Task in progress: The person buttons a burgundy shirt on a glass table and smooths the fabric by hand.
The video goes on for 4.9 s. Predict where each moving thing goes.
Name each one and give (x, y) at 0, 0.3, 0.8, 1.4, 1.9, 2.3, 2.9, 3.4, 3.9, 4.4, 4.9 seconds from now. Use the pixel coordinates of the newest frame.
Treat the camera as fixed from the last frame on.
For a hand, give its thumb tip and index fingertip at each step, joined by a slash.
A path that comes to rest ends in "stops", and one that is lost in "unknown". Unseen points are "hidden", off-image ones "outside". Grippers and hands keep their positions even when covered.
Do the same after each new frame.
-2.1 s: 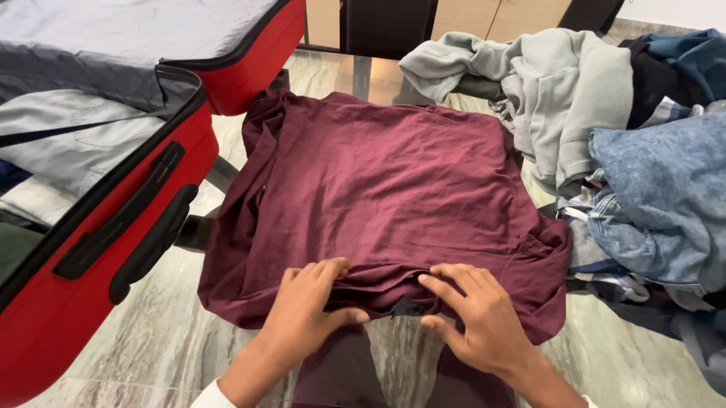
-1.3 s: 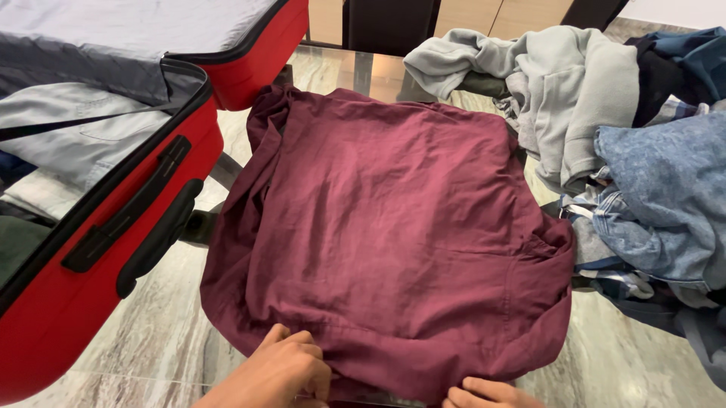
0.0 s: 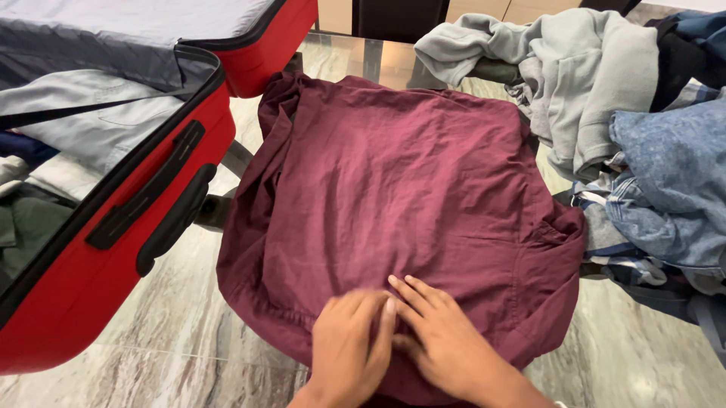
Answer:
left hand: (391, 318)/(379, 312) (381, 319)/(355, 271) (288, 276)/(266, 253) (308, 268)/(275, 235) (317, 257)/(295, 241) (339, 248)/(316, 212) (339, 236)/(318, 207) (336, 230)/(308, 197) (334, 211)/(313, 177) (337, 182)/(315, 156) (334, 181)/(313, 156)
right hand: (395, 342)/(389, 295) (423, 364)/(426, 296) (340, 302)/(323, 260) (290, 242)/(270, 211) (304, 177)/(294, 157) (308, 145)/(299, 125) (300, 150)/(293, 124) (327, 134)/(317, 115) (321, 170)/(306, 145) (340, 150)/(327, 131) (358, 109)/(350, 93)

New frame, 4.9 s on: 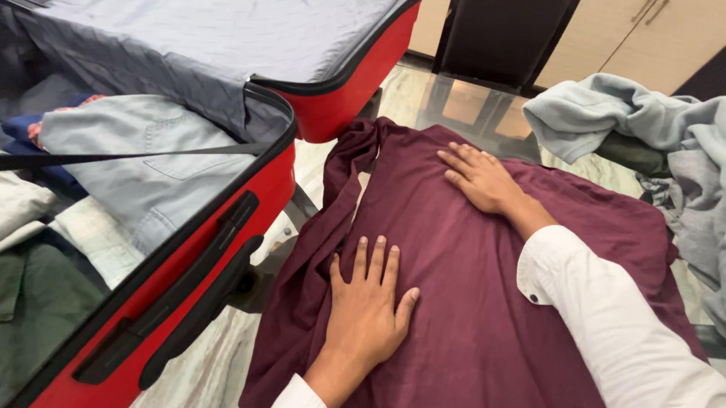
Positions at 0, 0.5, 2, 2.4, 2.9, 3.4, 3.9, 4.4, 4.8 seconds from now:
left hand: (414, 290)/(391, 247) (414, 287)/(391, 245) (417, 292)/(394, 248) (415, 293)/(390, 248) (412, 293)/(376, 246) (399, 290)/(379, 245) (444, 376)/(426, 313) (463, 406)/(449, 342) outside/(441, 344)
right hand: (449, 176)/(441, 152) (463, 152)/(461, 138) (386, 137)/(382, 117) (392, 128)/(393, 111) (381, 207)/(370, 176) (474, 284)/(473, 240) (470, 397)/(468, 336) outside/(476, 371) (560, 389)/(563, 334)

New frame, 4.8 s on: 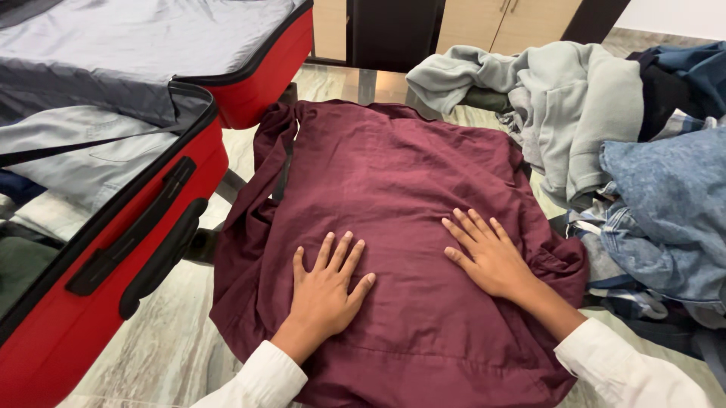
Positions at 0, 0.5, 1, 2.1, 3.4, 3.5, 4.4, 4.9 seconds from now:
left hand: (370, 276)/(356, 237) (412, 314)/(389, 268) (444, 288)/(418, 258) (462, 235)/(446, 203) (547, 314)/(522, 275) (554, 310)/(522, 266) (507, 241)/(495, 248) (514, 236)/(494, 240)
right hand: (446, 254)/(444, 219) (425, 303)/(418, 258) (471, 211)/(469, 190) (442, 161)/(443, 152) (559, 261)/(563, 254) (557, 259)/(561, 256) (529, 203)/(528, 198) (644, 142)/(643, 141)

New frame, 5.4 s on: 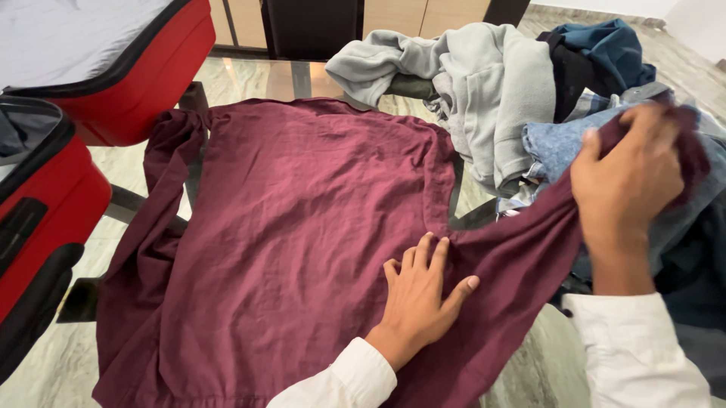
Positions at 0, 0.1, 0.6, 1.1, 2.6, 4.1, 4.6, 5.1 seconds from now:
burgundy long-sleeved shirt: (315, 258) (316, 258) (322, 257) (323, 256) (338, 258) stops
left hand: (471, 280)/(438, 236) (463, 276)/(436, 235) (423, 269)/(417, 233) (450, 301)/(438, 266) (316, 240)/(298, 207) (300, 322)/(288, 278) (320, 338)/(309, 289) (237, 316)/(211, 280)
right hand: (591, 145)/(623, 135) (576, 163)/(608, 158) (443, 138)/(434, 131) (439, 119)/(433, 111) (405, 238)/(420, 200) (386, 329)/(391, 275) (370, 333)/(365, 281) (284, 363)/(271, 303)

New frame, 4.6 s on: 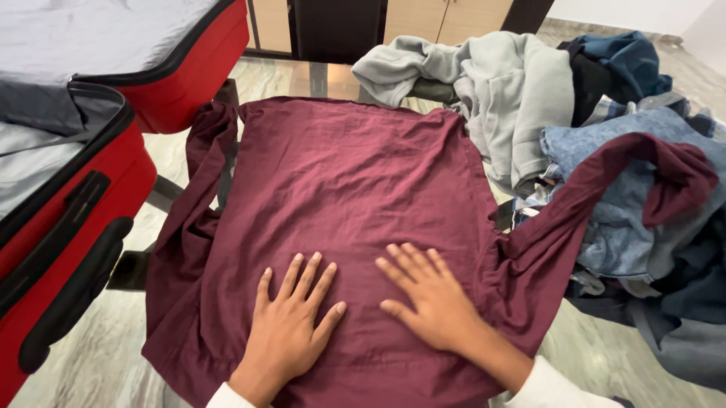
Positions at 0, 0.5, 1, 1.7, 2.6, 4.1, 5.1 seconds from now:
left hand: (340, 306)/(330, 263) (266, 284)/(243, 252) (257, 306)/(224, 270) (233, 324)/(218, 284) (286, 314)/(270, 280) (384, 329)/(377, 277) (333, 192)/(328, 164)
right hand: (385, 305)/(381, 258) (309, 325)/(298, 273) (248, 278)/(220, 245) (267, 341)/(252, 286) (383, 338)/(400, 284) (431, 310)/(440, 265) (383, 203)/(393, 176)

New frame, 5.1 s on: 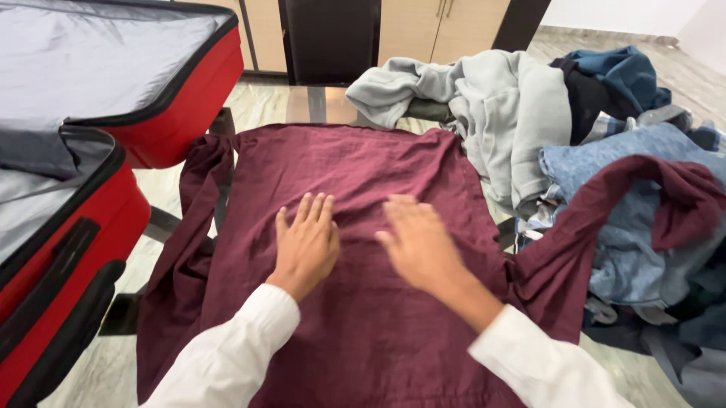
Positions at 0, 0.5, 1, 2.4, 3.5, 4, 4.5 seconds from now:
burgundy long-sleeved shirt: (352, 278) (352, 278) (352, 278) (352, 278) (341, 279) (323, 280) (327, 275)
left hand: (332, 227)/(326, 197) (335, 219)/(312, 184) (331, 169)/(318, 150) (462, 298)/(449, 298) (511, 360)/(494, 351) (398, 371)/(384, 363) (366, 373)/(364, 365)
right hand: (385, 237)/(394, 207) (382, 211)/(394, 183) (335, 188)/(333, 160) (455, 186)/(466, 166) (435, 158)/(431, 142) (345, 177)/(338, 155) (393, 160)/(383, 151)

